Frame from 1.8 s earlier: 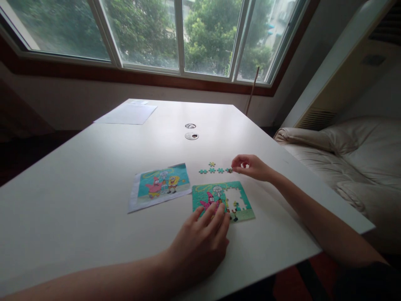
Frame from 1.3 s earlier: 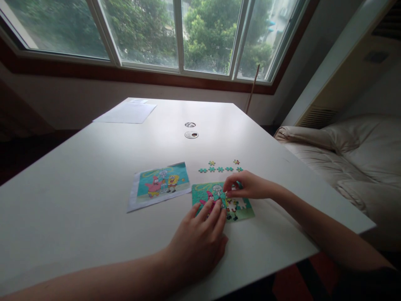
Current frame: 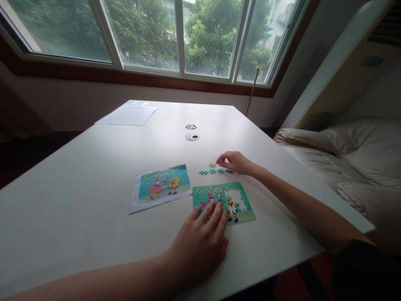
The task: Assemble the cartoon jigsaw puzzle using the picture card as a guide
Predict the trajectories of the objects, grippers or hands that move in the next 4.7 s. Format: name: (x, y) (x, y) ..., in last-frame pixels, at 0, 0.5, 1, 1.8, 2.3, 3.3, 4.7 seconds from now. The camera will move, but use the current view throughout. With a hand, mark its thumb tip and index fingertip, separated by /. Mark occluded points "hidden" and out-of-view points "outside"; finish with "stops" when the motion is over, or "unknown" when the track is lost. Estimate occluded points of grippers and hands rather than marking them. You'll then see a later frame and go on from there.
yellow patterned puzzle piece: (212, 165) (212, 165) (227, 173) (235, 193) (234, 197) (234, 197) hidden
right hand: (219, 165)/(217, 165) (211, 168)/(211, 164) (229, 176)/(226, 174) (237, 196)/(235, 192) (236, 199)/(234, 198) (236, 196)/(236, 195) (246, 167)/(243, 165)

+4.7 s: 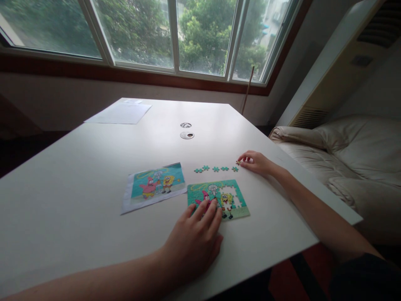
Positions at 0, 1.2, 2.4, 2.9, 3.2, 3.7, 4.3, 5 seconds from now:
yellow and red puzzle piece: (238, 162) (229, 203) (227, 200) hidden hidden hidden hidden hidden
right hand: (241, 164)/(238, 163) (229, 204)/(231, 204) (226, 206)/(229, 196) (244, 166)/(239, 165) (241, 170)/(235, 169) (238, 170)/(240, 170) (240, 171)/(241, 171) (241, 175)/(240, 172)

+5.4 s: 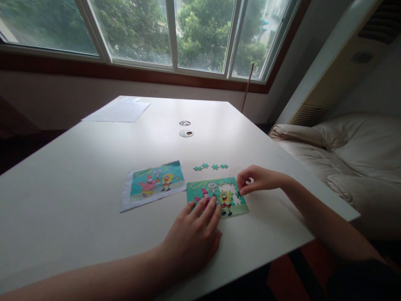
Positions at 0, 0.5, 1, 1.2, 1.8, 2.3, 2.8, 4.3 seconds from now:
turquoise puzzle piece: (224, 166) (224, 166) (224, 166) (224, 166) (226, 166) (232, 168) (232, 168) (233, 190)
right hand: (242, 195)/(242, 192) (239, 202)/(240, 199) (237, 202)/(241, 197) (236, 199)/(240, 194) (233, 168)/(228, 168) (236, 165)/(232, 166) (234, 170)/(230, 167) (236, 192)/(236, 190)

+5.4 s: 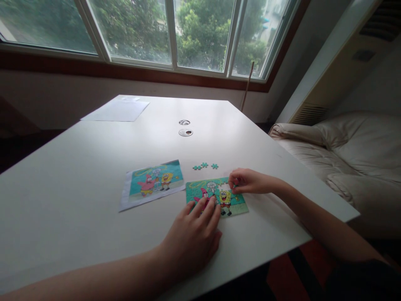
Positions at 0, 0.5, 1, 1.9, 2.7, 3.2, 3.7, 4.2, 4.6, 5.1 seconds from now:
turquoise puzzle piece: (215, 166) (215, 166) (215, 166) (223, 172) (230, 184) hidden hidden hidden hidden hidden
turquoise puzzle piece: (205, 165) (205, 165) (205, 165) (205, 165) (205, 165) (205, 165) (205, 165) (206, 164) (216, 167) (216, 168)
right hand: (233, 192)/(233, 191) (233, 187)/(232, 184) (229, 177)/(229, 175) (226, 174)/(225, 169) (232, 186)/(232, 185) (232, 187)/(231, 177) (228, 177)/(223, 170) (211, 165)/(204, 165) (216, 164)/(224, 167) (220, 172)/(218, 167)

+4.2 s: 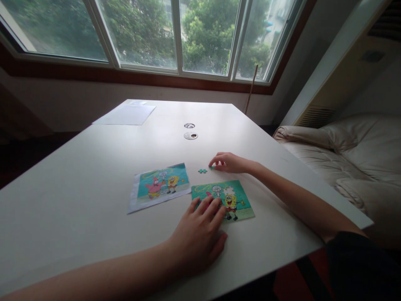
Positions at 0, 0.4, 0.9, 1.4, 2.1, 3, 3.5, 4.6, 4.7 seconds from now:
turquoise puzzle piece: (211, 167) (221, 170) (222, 171) (226, 183) (227, 190) hidden hidden hidden hidden
turquoise puzzle piece: (202, 171) (202, 171) (202, 171) (202, 171) (202, 171) (202, 171) (204, 173) (231, 189) (231, 188)
right hand: (216, 169)/(210, 168) (221, 168)/(228, 170) (225, 175)/(223, 171) (229, 184)/(227, 180) (229, 190)/(226, 189) (217, 177)/(213, 174) (205, 178)/(205, 173) (232, 192)/(232, 189) (231, 191)/(231, 188)

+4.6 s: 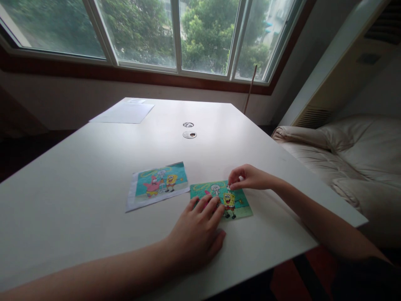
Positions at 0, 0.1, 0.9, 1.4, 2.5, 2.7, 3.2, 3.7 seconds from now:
cartoon jigsaw puzzle board: (221, 200) (221, 200) (221, 200) (217, 204) (223, 199) (226, 198) (261, 176) (273, 170)
left hand: (224, 232)/(226, 208) (224, 232)/(226, 209) (213, 241)/(222, 214) (175, 242)/(193, 228) (177, 248)/(200, 224) (183, 247)/(204, 223) (253, 212)/(249, 195) (269, 204)/(264, 186)
right hand: (231, 190)/(230, 188) (230, 190)/(230, 187) (236, 190)/(230, 175) (246, 213)/(237, 190) (250, 206)/(242, 185) (253, 204)/(244, 184) (282, 177)/(274, 170) (292, 171)/(283, 166)

